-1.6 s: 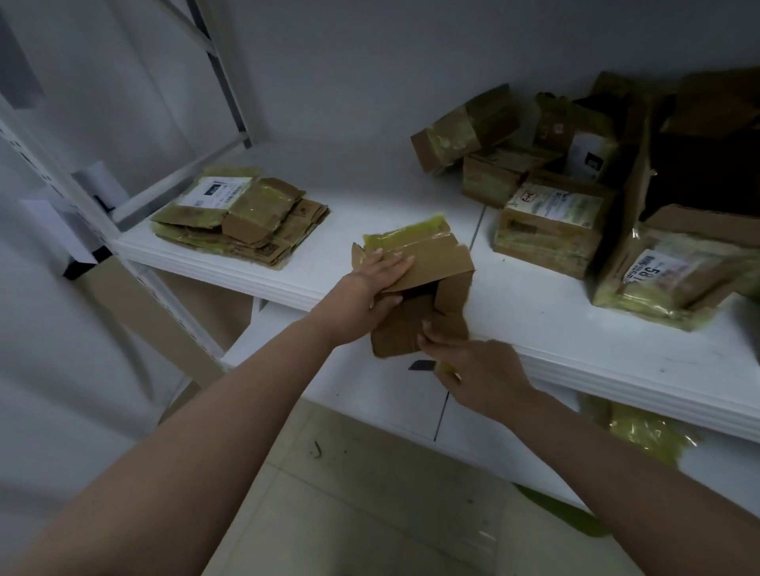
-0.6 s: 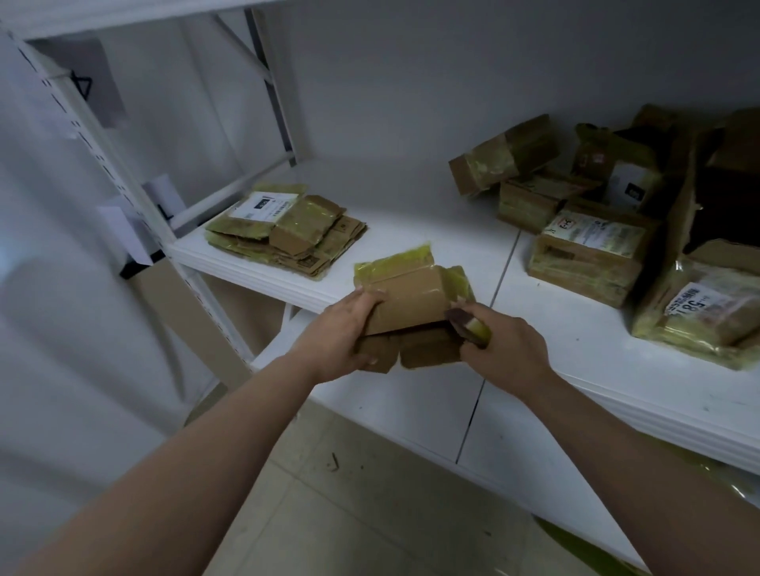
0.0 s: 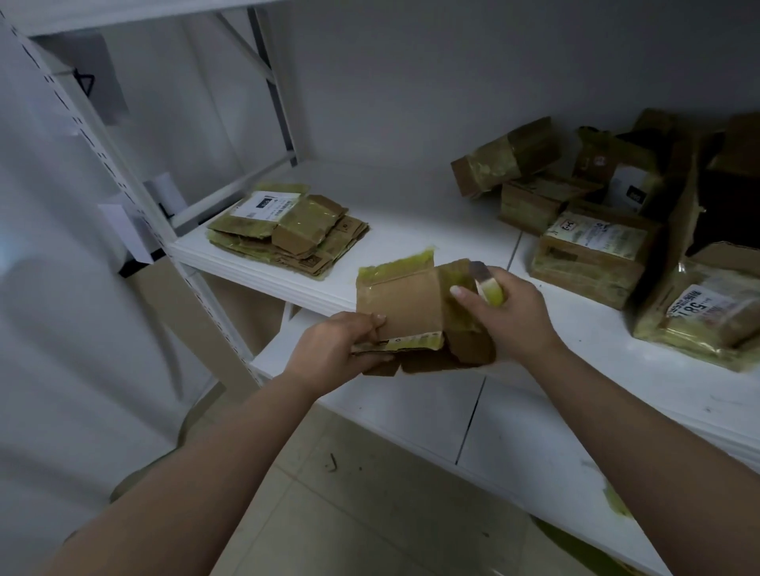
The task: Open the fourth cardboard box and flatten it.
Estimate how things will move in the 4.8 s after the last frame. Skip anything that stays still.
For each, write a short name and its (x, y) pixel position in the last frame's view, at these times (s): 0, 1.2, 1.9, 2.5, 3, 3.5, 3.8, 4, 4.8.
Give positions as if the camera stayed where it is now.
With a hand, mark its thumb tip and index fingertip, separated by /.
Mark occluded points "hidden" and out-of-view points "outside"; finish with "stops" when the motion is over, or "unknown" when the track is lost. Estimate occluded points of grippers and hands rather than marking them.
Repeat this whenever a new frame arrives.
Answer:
small cardboard box with yellow tape: (418, 311) (414, 319) (434, 294) (298, 201) (270, 207) (280, 224) stops
yellow utility knife: (488, 286) (488, 283) (495, 295) (358, 202) (314, 195) (304, 225) (303, 228) (305, 229) (321, 215)
left hand: (386, 353)/(374, 341) (384, 335)/(376, 314) (405, 288)/(388, 288) (275, 201)/(248, 168) (258, 208)/(246, 190) (283, 228)/(282, 204) (286, 230)/(286, 205) (290, 230)/(290, 208) (291, 228)/(288, 208)
right hand: (453, 284)/(463, 274) (464, 282)/(464, 282) (462, 294)/(494, 298) (326, 200)/(366, 201) (306, 184)/(313, 184) (307, 226)/(308, 205) (305, 232)/(307, 219) (307, 232)/(307, 216) (313, 208)/(317, 218)

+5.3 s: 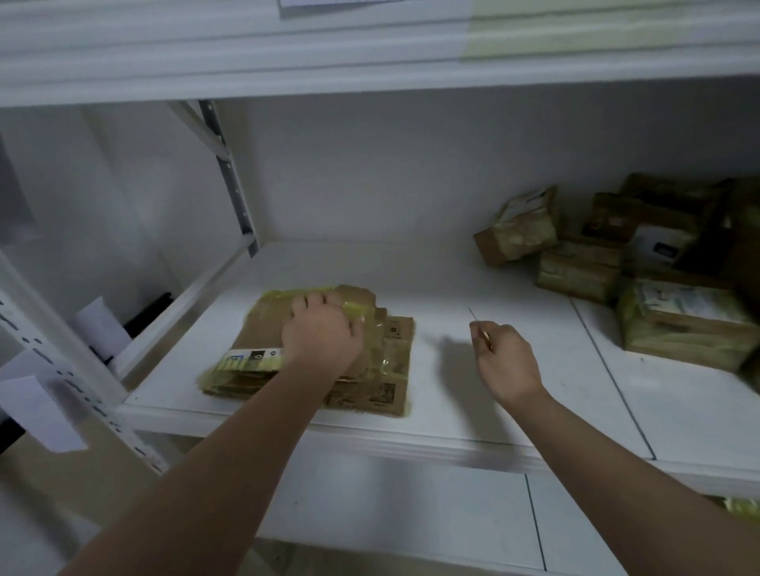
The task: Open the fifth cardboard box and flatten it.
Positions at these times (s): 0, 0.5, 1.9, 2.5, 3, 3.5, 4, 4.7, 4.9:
small cardboard box with yellow tape: (297, 333) (314, 329) stops
small cardboard box with red-logo shipping label: (686, 321) (686, 321) (576, 357) (568, 360) (573, 361) (587, 364) (585, 359) (550, 374) (547, 374)
yellow utility knife: (482, 333) (687, 356) (672, 317) (640, 309) (661, 308) (672, 329) (680, 326) (641, 368) (643, 375)
left hand: (357, 311)/(329, 299) (575, 355)/(569, 321) (569, 309)/(519, 302) (548, 328)/(515, 310) (580, 325)/(521, 305) (640, 349)/(528, 295) (628, 359)/(593, 357) (584, 354)/(563, 326) (579, 350)/(559, 322)
right hand: (477, 326)/(471, 335) (687, 350)/(670, 336) (666, 300)/(642, 311) (618, 320)/(633, 323) (641, 312)/(637, 305) (647, 311)/(629, 344) (658, 303)/(648, 322) (648, 371)/(643, 382) (650, 382)/(643, 389)

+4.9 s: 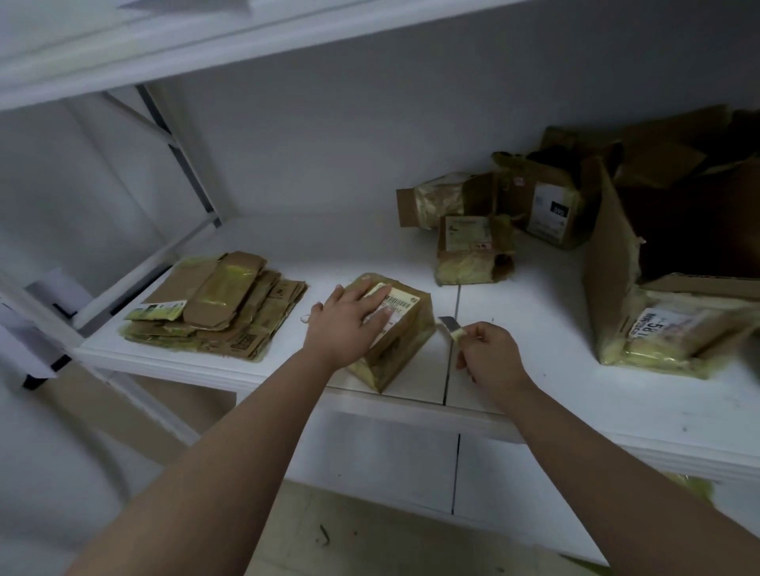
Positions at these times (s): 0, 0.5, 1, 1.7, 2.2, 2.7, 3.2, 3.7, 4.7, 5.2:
yellow utility knife: (456, 331) (438, 317) (422, 348) (444, 396) (428, 384) (437, 395) (464, 335) (450, 342) (471, 331) (458, 326)
left hand: (388, 306)/(389, 283) (399, 316)/(398, 291) (394, 313)/(393, 286) (398, 310)/(390, 286) (398, 310)/(390, 285) (414, 335)/(397, 288) (391, 337)/(395, 295) (387, 332)/(395, 296) (386, 327)/(383, 305) (375, 316)/(375, 301)
right hand: (463, 338)/(453, 344) (445, 328)/(432, 330) (430, 354)/(416, 362) (432, 393)/(441, 396) (425, 391)/(430, 384) (430, 390)/(438, 389) (467, 334)/(470, 339) (457, 340)/(455, 340) (465, 341)/(473, 342) (403, 363)/(389, 346)

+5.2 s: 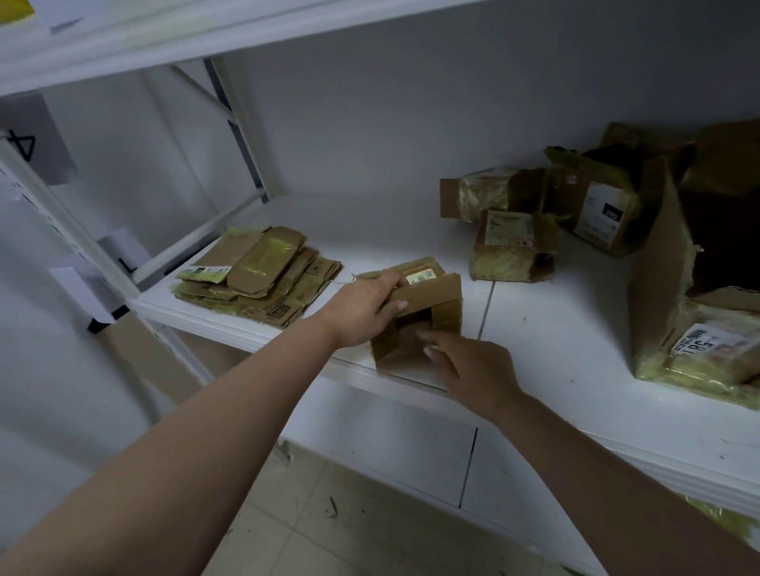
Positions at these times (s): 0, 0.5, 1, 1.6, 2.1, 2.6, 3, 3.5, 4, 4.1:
small cardboard box with red-logo shipping label: (416, 311) (415, 316) (418, 318) (406, 319) (386, 319) (395, 294) (409, 271) (426, 272) (422, 292) (425, 325)
yellow utility knife: (486, 320) (473, 313) (479, 315) (485, 308) (450, 322) (483, 299) (475, 258) (462, 261) (508, 242) (501, 256)
left hand: (405, 300)/(406, 286) (400, 310)/(403, 283) (401, 313)/(408, 283) (366, 354)/(416, 303) (386, 319)/(384, 309) (383, 302)/(368, 282) (385, 305)/(370, 253) (401, 307)/(391, 253) (394, 297)/(363, 264) (401, 315)/(358, 273)
right hand: (426, 349)/(415, 332) (423, 318)/(473, 286) (462, 322)/(464, 311) (460, 317)/(452, 315) (445, 339)/(449, 344) (459, 288)/(463, 318) (449, 244)/(452, 273) (431, 254)/(435, 276) (488, 230)/(492, 222) (491, 248)/(486, 249)

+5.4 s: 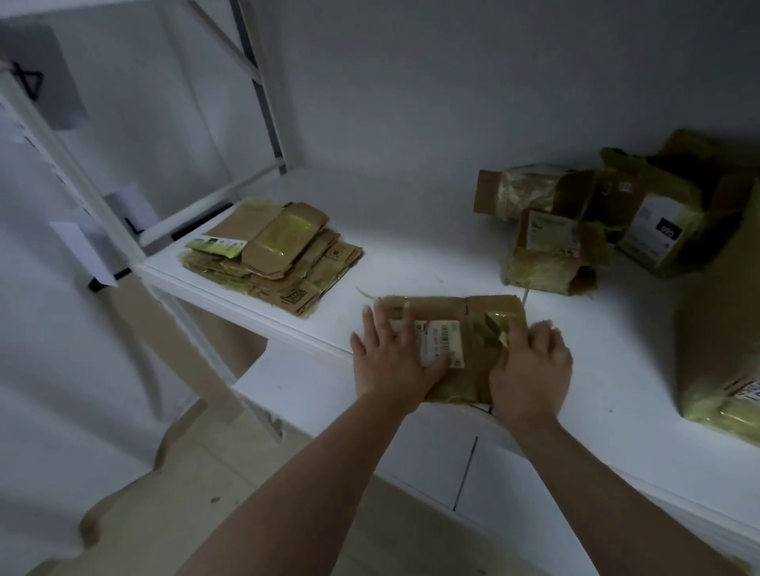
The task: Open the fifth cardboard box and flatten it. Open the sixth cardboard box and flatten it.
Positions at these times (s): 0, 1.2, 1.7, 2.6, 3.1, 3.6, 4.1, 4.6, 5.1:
small cardboard box with red-logo shipping label: (454, 348) (319, 232) (273, 238) (279, 254) (271, 239) (258, 229) stops
small taped cardboard box with red-marked label: (553, 252) (553, 252) (553, 252) (553, 252) (553, 252) (553, 252) (550, 246) (467, 263) (430, 292)
yellow utility knife: (498, 331) (359, 235) (290, 230) (294, 242) (364, 256) (571, 314) (618, 338) (609, 333) (549, 338)
left hand: (448, 351)/(406, 301) (292, 231)/(273, 183) (243, 229)/(236, 193) (261, 254)/(264, 221) (280, 251)/(292, 207) (471, 294)/(483, 247) (558, 280)/(568, 231) (475, 280)/(481, 251) (415, 324)/(436, 265)
right hand: (508, 361)/(515, 329) (357, 254)/(369, 225) (293, 249)/(305, 238) (286, 242)/(297, 224) (356, 253)/(362, 249) (565, 316)/(564, 303) (612, 335)/(601, 333) (604, 336)/(596, 338) (541, 338)/(533, 346)

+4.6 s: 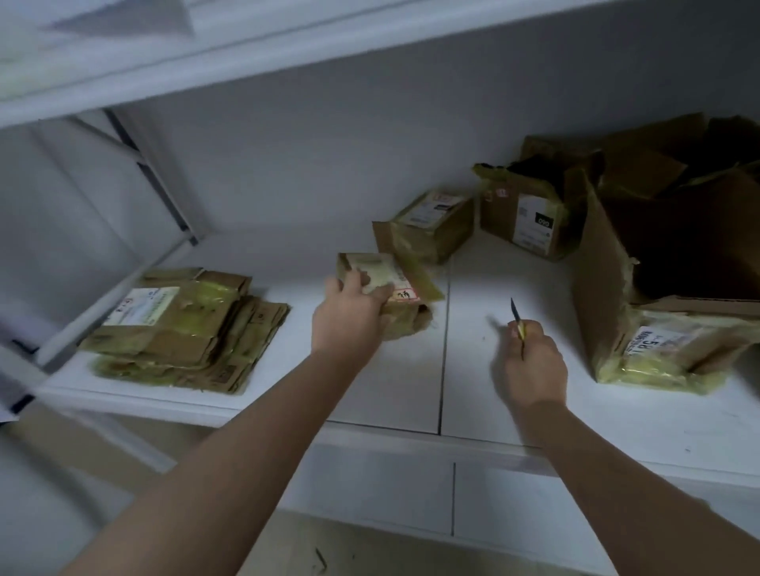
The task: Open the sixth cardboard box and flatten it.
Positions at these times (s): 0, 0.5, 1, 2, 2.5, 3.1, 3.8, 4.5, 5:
small taped cardboard box with red-marked label: (386, 293) (361, 330) (377, 331) (383, 332) (382, 331) (382, 331) (383, 331) (381, 337) (381, 338)
yellow utility knife: (519, 325) (470, 346) (429, 354) (425, 325) (406, 358) (413, 391) (400, 385) (443, 370) (436, 368)
left hand: (391, 311)/(390, 281) (348, 368)/(355, 305) (370, 349)/(358, 314) (381, 361)/(373, 313) (369, 358)/(378, 317) (368, 359)/(374, 316) (370, 365)/(376, 319) (344, 364)/(365, 323) (365, 358)/(372, 322)
right hand: (515, 330)/(511, 332) (463, 348)/(460, 356) (431, 355)/(425, 365) (429, 328)/(415, 339) (411, 356)/(406, 380) (411, 394)/(414, 405) (419, 439)/(416, 415) (445, 372)/(452, 371) (437, 365)/(446, 378)

